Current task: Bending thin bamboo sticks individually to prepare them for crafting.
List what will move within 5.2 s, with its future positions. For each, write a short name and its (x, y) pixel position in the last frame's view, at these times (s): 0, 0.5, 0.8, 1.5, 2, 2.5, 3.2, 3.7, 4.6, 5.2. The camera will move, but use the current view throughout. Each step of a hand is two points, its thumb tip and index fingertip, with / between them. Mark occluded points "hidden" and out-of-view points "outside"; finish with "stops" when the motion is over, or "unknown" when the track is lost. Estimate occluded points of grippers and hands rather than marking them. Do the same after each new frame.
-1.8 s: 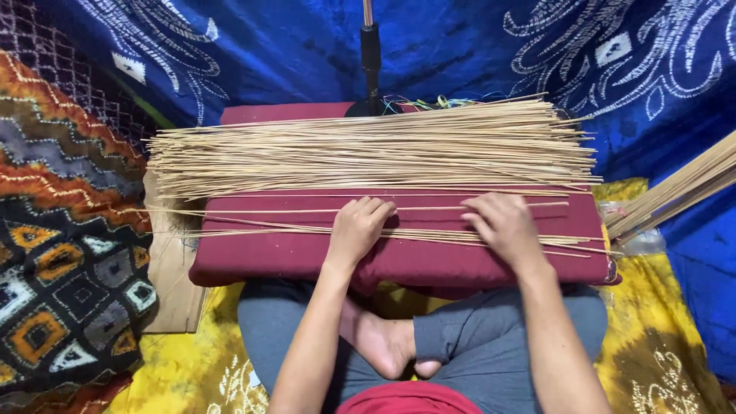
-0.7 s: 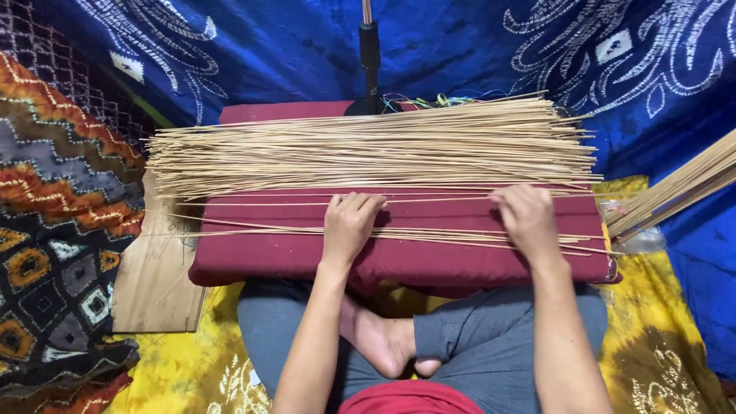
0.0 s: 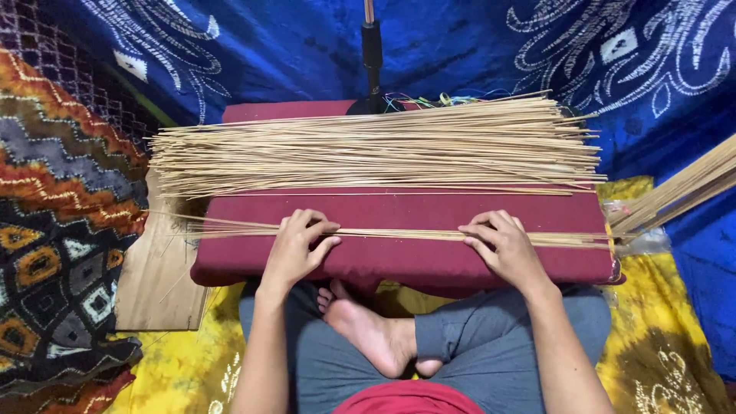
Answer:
thin bamboo stick: (388, 193) (388, 193) (389, 195) (384, 198) (358, 208) (344, 203) (349, 201) (346, 202) (351, 199) (378, 197)
left hand: (337, 241)/(337, 229) (337, 238)/(337, 233) (356, 200)/(359, 196) (337, 201)/(343, 198) (396, 205)/(398, 208) (386, 203)/(398, 200) (378, 201)/(390, 195) (388, 206)/(401, 203) (368, 202)/(386, 192) (373, 206)/(393, 198)
right hand: (466, 240)/(463, 232) (463, 239)/(464, 226) (447, 199)/(448, 193) (464, 202)/(461, 201) (431, 209)/(427, 207) (447, 192)/(449, 193) (447, 194)/(450, 186) (433, 205)/(434, 207) (463, 187)/(459, 183) (445, 196)/(447, 195)

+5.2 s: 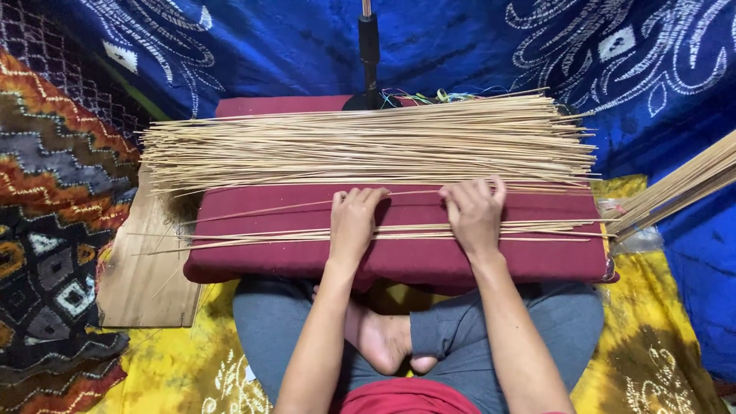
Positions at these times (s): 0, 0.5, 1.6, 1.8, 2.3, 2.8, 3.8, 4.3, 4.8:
thin bamboo stick: (374, 194) (405, 202) (441, 192) (466, 209) (479, 192) (487, 202) (513, 206) (527, 196) (537, 225)
right hand: (441, 193)/(442, 193) (425, 210)/(423, 207) (439, 193)/(444, 188) (426, 207)/(428, 207) (433, 199)/(437, 189) (442, 197)/(441, 195) (431, 202)/(429, 199) (442, 193)/(447, 187) (433, 203)/(432, 202)

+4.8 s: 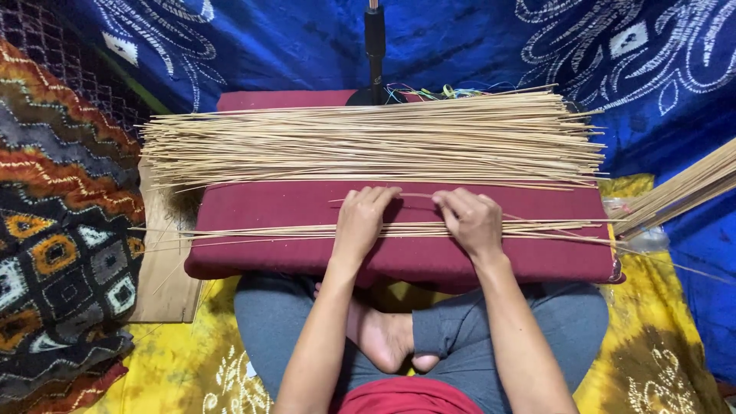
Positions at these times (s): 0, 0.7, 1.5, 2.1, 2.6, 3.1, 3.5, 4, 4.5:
thin bamboo stick: (543, 225) (552, 224) (549, 207) (517, 206) (495, 196) (484, 202) (456, 201) (419, 193) (403, 190)
left hand: (377, 202)/(401, 192) (375, 204)/(399, 196) (346, 196)/(364, 185) (379, 198)/(391, 196) (378, 196)/(392, 194) (391, 199)/(397, 201) (395, 199)/(394, 197) (381, 198)/(388, 198) (377, 199)/(386, 199)
right hand: (437, 202)/(436, 201) (433, 202)/(431, 200) (451, 191)/(448, 189) (442, 197)/(439, 196) (443, 194)/(443, 191) (436, 204)/(437, 201) (439, 202)/(441, 203) (442, 199)/(443, 201) (444, 196)/(446, 196)

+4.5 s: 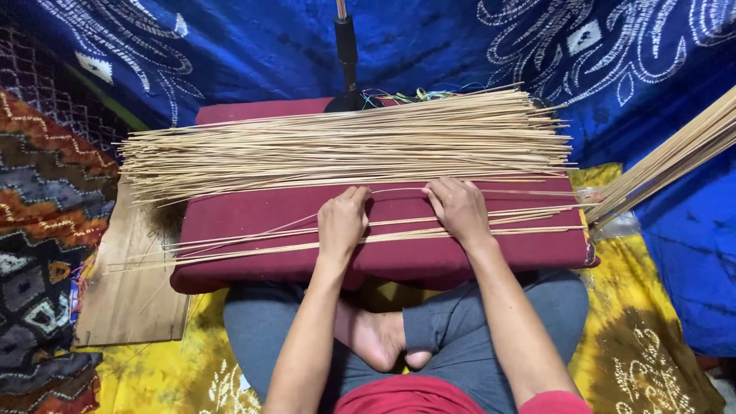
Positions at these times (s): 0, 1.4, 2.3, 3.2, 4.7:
thin bamboo stick: (385, 190) (354, 198) (336, 206) (327, 200) hidden
left hand: (361, 200)/(369, 199) (365, 199)/(374, 195) (365, 199)/(371, 198) (379, 201)/(381, 198) (338, 221)/(334, 219)
right hand: (425, 193)/(427, 193) (442, 192)/(440, 185) (448, 193)/(444, 192) (440, 199)/(438, 197) (481, 194)/(479, 187)

